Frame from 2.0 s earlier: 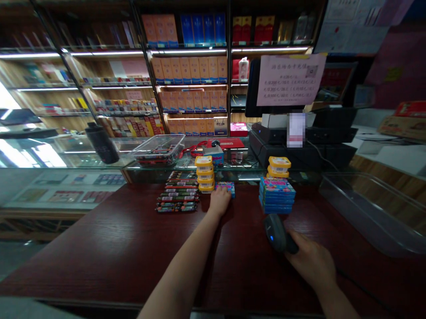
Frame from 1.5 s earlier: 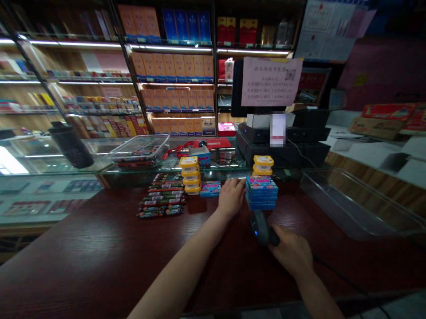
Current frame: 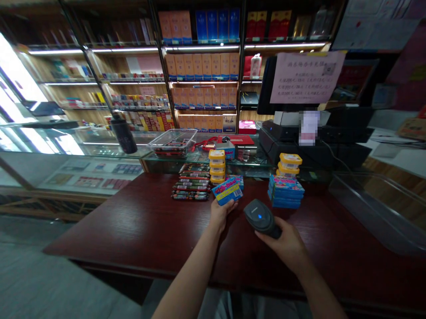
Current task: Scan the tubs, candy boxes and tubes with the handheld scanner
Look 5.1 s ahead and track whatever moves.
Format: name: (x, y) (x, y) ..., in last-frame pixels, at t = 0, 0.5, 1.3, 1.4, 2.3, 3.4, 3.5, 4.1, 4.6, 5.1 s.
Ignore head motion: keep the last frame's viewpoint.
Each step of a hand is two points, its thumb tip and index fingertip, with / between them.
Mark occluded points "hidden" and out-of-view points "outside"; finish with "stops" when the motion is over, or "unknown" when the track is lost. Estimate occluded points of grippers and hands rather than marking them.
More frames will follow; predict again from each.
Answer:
dark gray handheld barcode scanner: (261, 218) (263, 218) (279, 225) (280, 225) (282, 223) (282, 219) (282, 219) (282, 221) (276, 221) (278, 221)
blue and pink candy box: (228, 191) (228, 192) (244, 182) (240, 182) (235, 178) stops
blue and pink candy box: (288, 183) (288, 183) (288, 183) (288, 183) (288, 183) (292, 183) (294, 184) (247, 184) (235, 188) (237, 188)
left hand: (235, 201)/(230, 195) (236, 201)/(231, 195) (238, 189)/(241, 190) (239, 187)/(241, 188) (247, 194)/(243, 181) (285, 190)/(285, 188) (285, 191)/(286, 188) (246, 194)/(243, 192) (242, 196)/(237, 193) (244, 197)/(238, 193)
right hand: (259, 232)/(260, 223) (260, 230)/(260, 220) (290, 235)/(285, 224) (291, 234)/(286, 224) (292, 232)/(288, 223) (293, 230)/(293, 228) (293, 231)/(292, 227) (292, 232)/(289, 223) (272, 235)/(273, 231) (273, 233)/(275, 233)

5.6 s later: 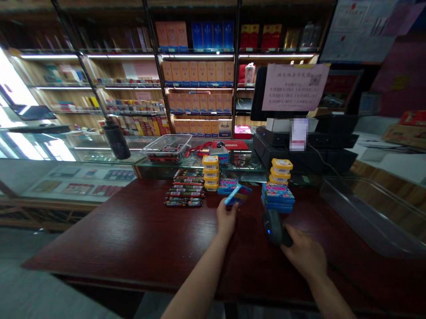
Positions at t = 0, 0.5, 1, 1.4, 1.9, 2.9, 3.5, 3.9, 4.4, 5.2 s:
blue and pink candy box: (238, 195) (233, 183) (231, 182) (230, 180) (230, 180) (230, 180) (230, 180) (230, 180) (230, 180) hidden
blue and pink candy box: (278, 191) (278, 191) (278, 191) (278, 191) (282, 190) (232, 194) (233, 195) (234, 196) (238, 198) (231, 181)
left hand: (239, 203)/(235, 201) (230, 187)/(232, 188) (243, 201)/(244, 188) (242, 199)/(241, 184) (279, 200)/(280, 190) (238, 204)/(233, 199) (235, 203)/(233, 199) (236, 202)/(234, 199) (240, 206)/(235, 202) (234, 188)/(235, 187)

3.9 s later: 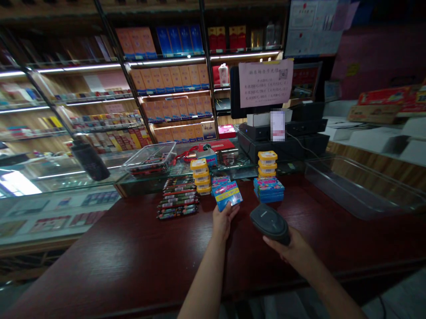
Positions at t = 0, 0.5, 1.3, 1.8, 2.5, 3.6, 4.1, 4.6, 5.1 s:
blue and pink candy box: (228, 196) (232, 197) (222, 182) stops
blue and pink candy box: (270, 184) (270, 184) (270, 184) (270, 184) (271, 184) (221, 194) stops
left hand: (230, 202)/(228, 199) (235, 205)/(230, 202) (227, 188)/(227, 187) (226, 184)/(226, 185) (264, 193)/(266, 188) (227, 201)/(222, 198) stops
right hand: (264, 235)/(265, 231) (283, 226)/(277, 216) (282, 225)/(275, 217) (282, 224)/(276, 215) (282, 224)/(279, 217) (276, 226)/(275, 218) unknown

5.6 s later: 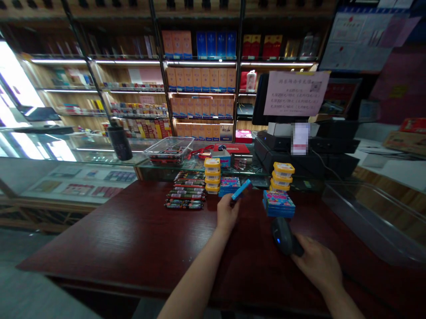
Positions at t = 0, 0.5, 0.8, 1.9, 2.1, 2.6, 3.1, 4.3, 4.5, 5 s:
dark gray handheld barcode scanner: (284, 237) (284, 236) (284, 235) (286, 233) (286, 234) (286, 234) (285, 234) (276, 231) (282, 233) (283, 234)
blue and pink candy box: (240, 191) (233, 182) (233, 182) stops
blue and pink candy box: (280, 198) (280, 198) (280, 198) (277, 196) (274, 196) (257, 197) (235, 197) (234, 196) (235, 197) (237, 186)
left hand: (239, 199)/(239, 198) (234, 188)/(234, 188) (243, 201)/(244, 186) (270, 210)/(274, 201) (272, 209)/(271, 203) (250, 205)/(251, 204) (242, 206)/(235, 201) (241, 207)/(235, 201) (242, 206)/(235, 201) (237, 193)/(235, 191)
right hand: (296, 247)/(291, 236) (295, 245)/(291, 235) (297, 245)/(291, 236) (297, 244)/(294, 235) (297, 243)/(294, 233) (297, 244)/(294, 236) (294, 244)/(292, 237) (280, 245)/(279, 233) (293, 244)/(289, 232) (293, 243)/(290, 233)

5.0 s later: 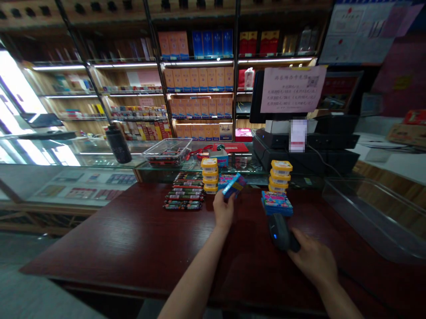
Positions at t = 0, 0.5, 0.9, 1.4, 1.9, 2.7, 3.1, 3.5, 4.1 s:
blue and pink candy box: (234, 186) (232, 180) (230, 179) stops
blue and pink candy box: (277, 199) (277, 199) (277, 199) (277, 199) (276, 199) (258, 198) (234, 197) stops
left hand: (234, 193)/(232, 191) (233, 184)/(235, 183) (239, 197)/(242, 184) (248, 199)/(252, 186) (268, 210)/(275, 202) (253, 204)/(253, 205) (242, 204)/(237, 201) (238, 205)/(235, 201) (239, 206)/(235, 201)
right hand: (291, 242)/(288, 232) (291, 242)/(287, 234) (291, 241)/(288, 233) (292, 240)/(289, 232) (293, 240)/(292, 234) (293, 241)/(291, 234) (292, 243)/(290, 235) (274, 243)/(276, 233) (268, 244)/(271, 240)

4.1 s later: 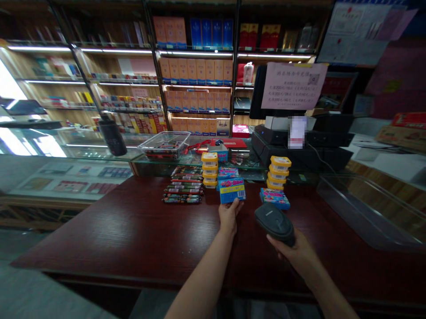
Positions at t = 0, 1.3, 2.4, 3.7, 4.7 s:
blue and pink candy box: (232, 191) (231, 173) (229, 170) stops
blue and pink candy box: (275, 197) (275, 197) (275, 197) (261, 191) (238, 193)
left hand: (239, 199)/(235, 195) (229, 177)/(231, 176) (236, 189)/(238, 174) (261, 200)/(262, 199) (243, 201)/(236, 197)
right hand: (268, 235)/(271, 231) (288, 235)/(283, 225) (288, 233)/(284, 225) (290, 231)/(288, 224) (279, 233)/(280, 224)

